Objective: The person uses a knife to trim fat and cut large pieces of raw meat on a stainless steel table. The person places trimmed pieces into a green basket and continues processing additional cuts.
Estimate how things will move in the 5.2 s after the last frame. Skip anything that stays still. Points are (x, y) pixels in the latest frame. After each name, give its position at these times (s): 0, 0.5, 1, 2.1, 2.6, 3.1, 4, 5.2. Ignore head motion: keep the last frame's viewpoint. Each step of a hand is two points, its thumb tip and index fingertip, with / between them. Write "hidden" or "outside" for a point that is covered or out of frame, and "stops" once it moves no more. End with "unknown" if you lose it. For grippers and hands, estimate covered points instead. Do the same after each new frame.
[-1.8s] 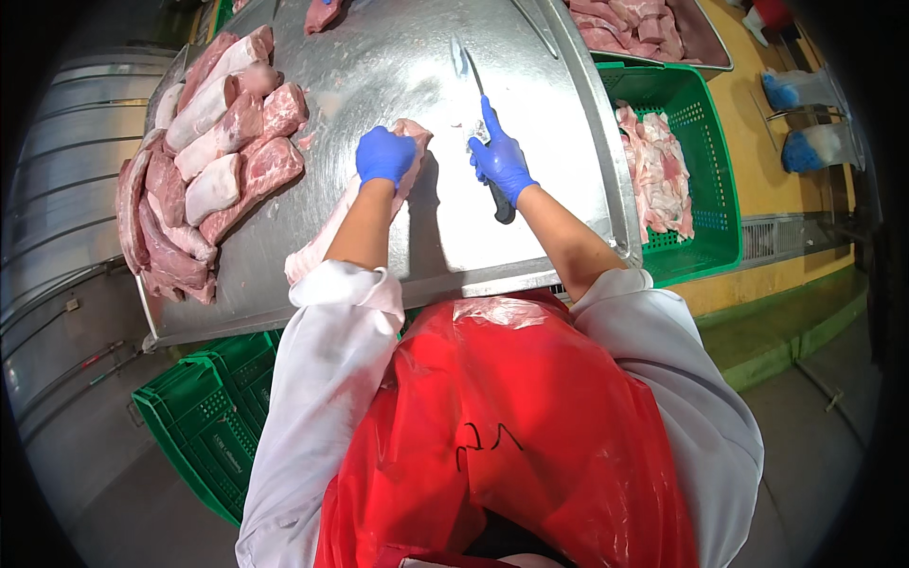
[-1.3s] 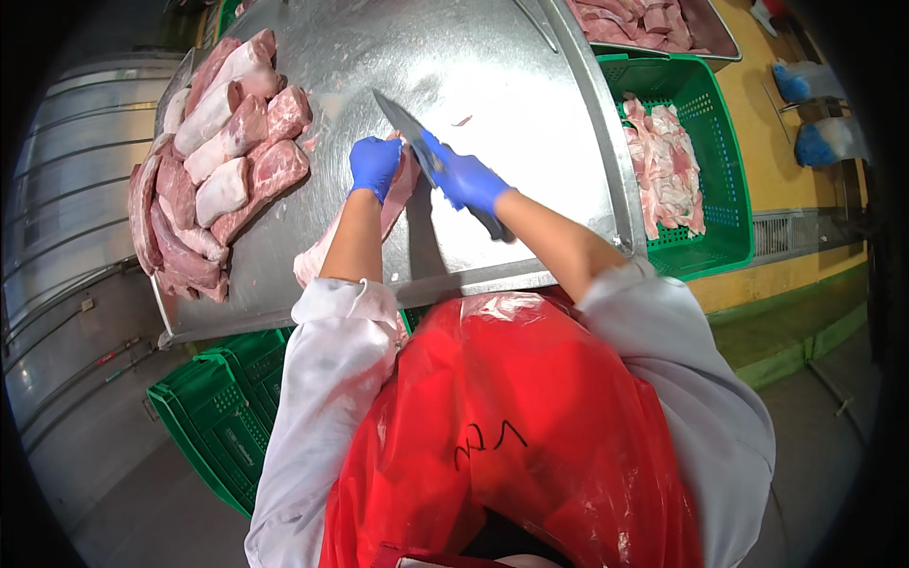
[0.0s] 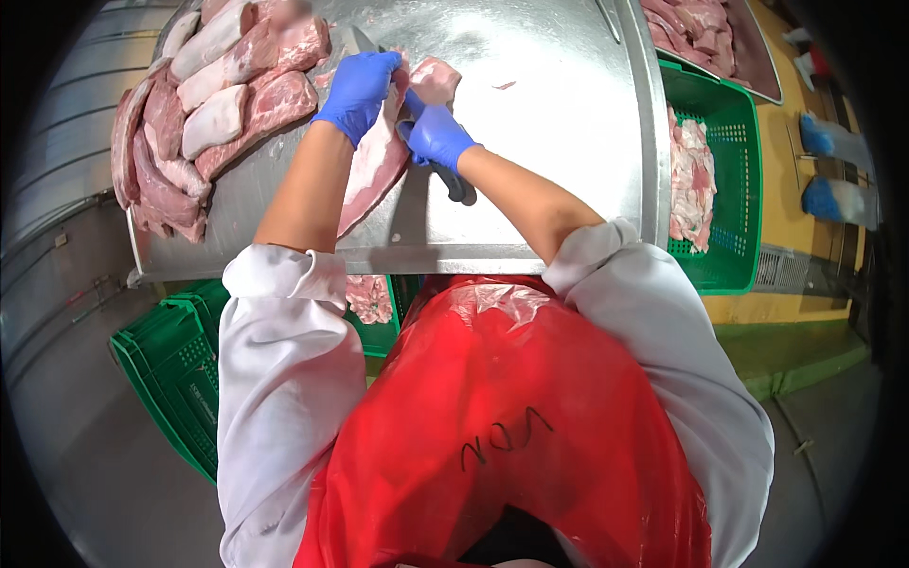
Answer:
black-handled butcher knife: (412, 116) (455, 230) (399, 136) (344, 252) (313, 211) (362, 194) (480, 165) (714, 107)
long pork loin: (378, 156) (363, 176) (350, 186) (300, 233) (264, 258) (304, 215) (361, 163) (361, 163)
thick strip of white fat: hidden (368, 127) (340, 142) (255, 228) (217, 249) (348, 178) (537, 122) (509, 83)
left hand: (394, 63)/(402, 77) (398, 65)/(407, 80) (415, 76)/(413, 96) (282, 133)/(279, 153) (149, 241)/(160, 250) unknown
right hand: (408, 140)/(408, 108) (428, 227)/(423, 182) (392, 164)/(399, 130) (342, 258)/(338, 214) (304, 224)/(305, 197) (308, 287)/(286, 255) (509, 186)/(481, 155) (718, 111)/(731, 72)

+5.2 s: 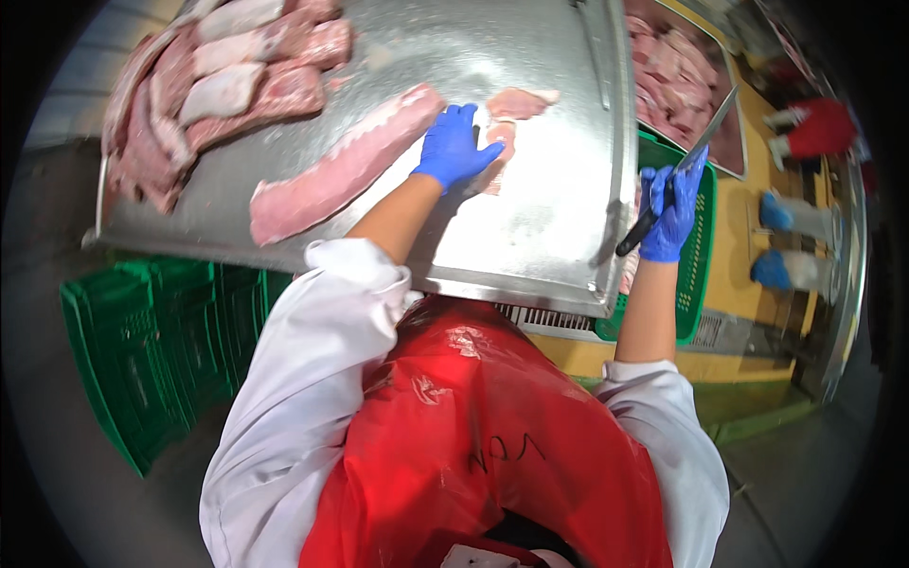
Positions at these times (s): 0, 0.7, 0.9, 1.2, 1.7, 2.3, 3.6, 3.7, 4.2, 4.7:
black-handled butcher knife: (679, 170) (574, 185) (461, 108) (450, 107) (469, 257) (556, 184) (452, 185) (450, 186) (443, 133) (406, 232)
long pork loin: (345, 170) (341, 168) (355, 173) (355, 180) (356, 184) (408, 182) (385, 180) (385, 180) (392, 184) (360, 184)
thick strip of white fat: (503, 125) (665, 209) hidden hidden hidden hidden hidden hidden hidden hidden
thin pink strip of membrane: hidden hidden hidden hidden hidden hidden (429, 113) (432, 115) (471, 110) (416, 154)
left hand: (487, 137)/(474, 113) (400, 130)/(383, 101) (312, 188)/(295, 165) (317, 193)/(306, 176) (343, 187)/(338, 165) (464, 97)/(455, 100) (455, 85)/(449, 91) (458, 92)/(453, 98) (487, 98)/(487, 103) (517, 129)/(510, 134)
right hand: (682, 173)/(700, 142) (555, 199)/(588, 155) (452, 115)/(473, 79) (440, 119)/(459, 85) (471, 281)/(487, 229) (541, 199)/(578, 165) (444, 187)/(461, 139) (444, 193)/(458, 148) (432, 141)/(433, 127) (401, 242)/(416, 200)

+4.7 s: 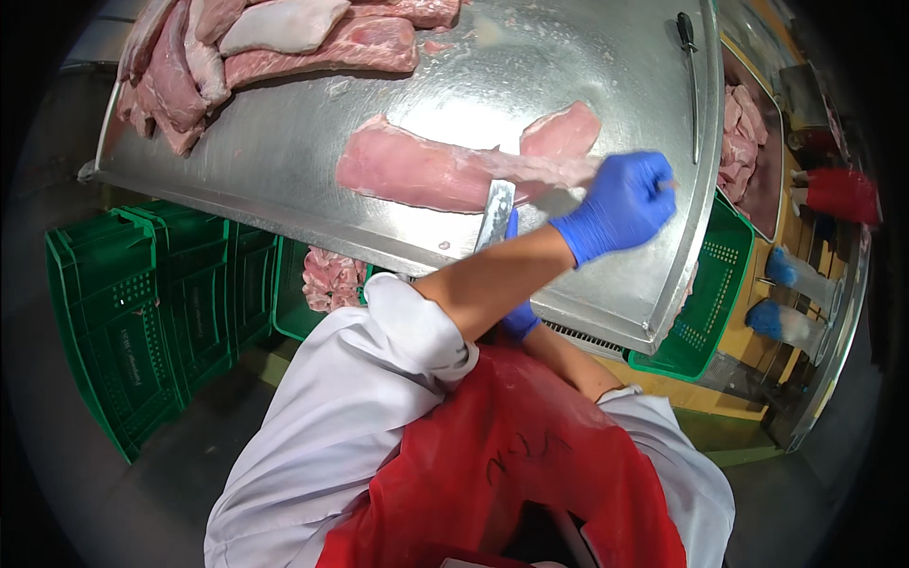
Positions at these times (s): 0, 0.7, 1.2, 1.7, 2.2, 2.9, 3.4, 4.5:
black-handled butcher knife: (491, 234) (399, 206) (365, 168) (441, 190) (585, 165) (584, 126) (554, 171) (572, 115)
long pork loin: (466, 173) (443, 175) (443, 175) (443, 175) (489, 169) (483, 179) (475, 179) (461, 173)
thin pink strip of membrane: (557, 169) (492, 239) (153, 317) (198, 292) hidden hidden hidden hidden
left hand: (671, 190)/(661, 191) (699, 414)/(686, 410) unknown
right hand: (483, 244)/(509, 203) (391, 223)/(415, 184) (345, 175)/(349, 157) (429, 209)/(457, 160) (572, 164)/(619, 154) (580, 137)/(601, 98) (554, 179)/(560, 130) (567, 113)/(583, 77)

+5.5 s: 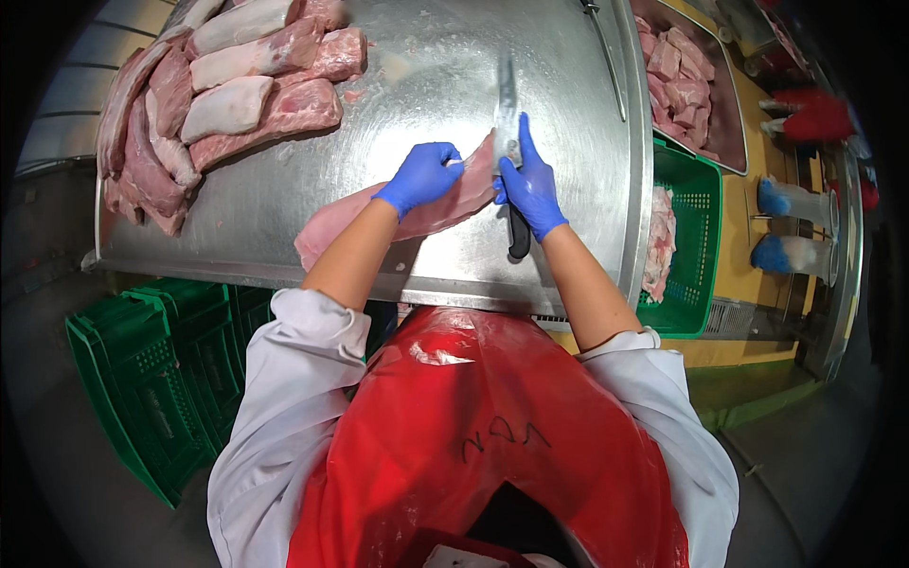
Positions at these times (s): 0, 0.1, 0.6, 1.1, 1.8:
black-handled butcher knife: (510, 156) (496, 157) (486, 185) (490, 261) (431, 157)
small meat scrap: hidden hidden (462, 153) (419, 154) hidden
left hand: (458, 166)/(455, 168) (454, 168)/(451, 169) (452, 151)/(451, 150) (418, 135)/(415, 137) (337, 234)/(324, 214)
right hand: (504, 162)/(524, 119) (496, 164)/(505, 120) (495, 201)/(482, 159) (497, 260)/(475, 218) (442, 166)/(431, 124)

